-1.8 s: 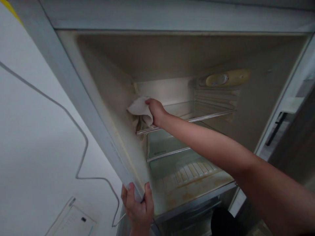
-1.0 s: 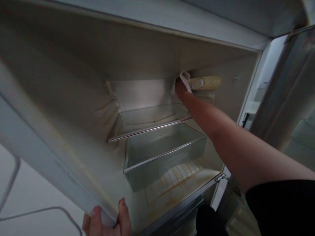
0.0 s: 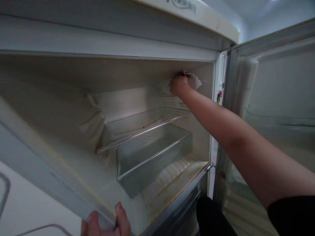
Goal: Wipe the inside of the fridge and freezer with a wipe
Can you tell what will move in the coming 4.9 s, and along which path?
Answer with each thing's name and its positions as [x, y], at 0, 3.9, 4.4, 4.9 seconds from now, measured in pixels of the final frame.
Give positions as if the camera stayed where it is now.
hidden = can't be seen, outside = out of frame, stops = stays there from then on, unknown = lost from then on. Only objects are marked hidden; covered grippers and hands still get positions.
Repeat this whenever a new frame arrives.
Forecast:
white cleaning wipe: hidden hidden [202, 101] [208, 97]

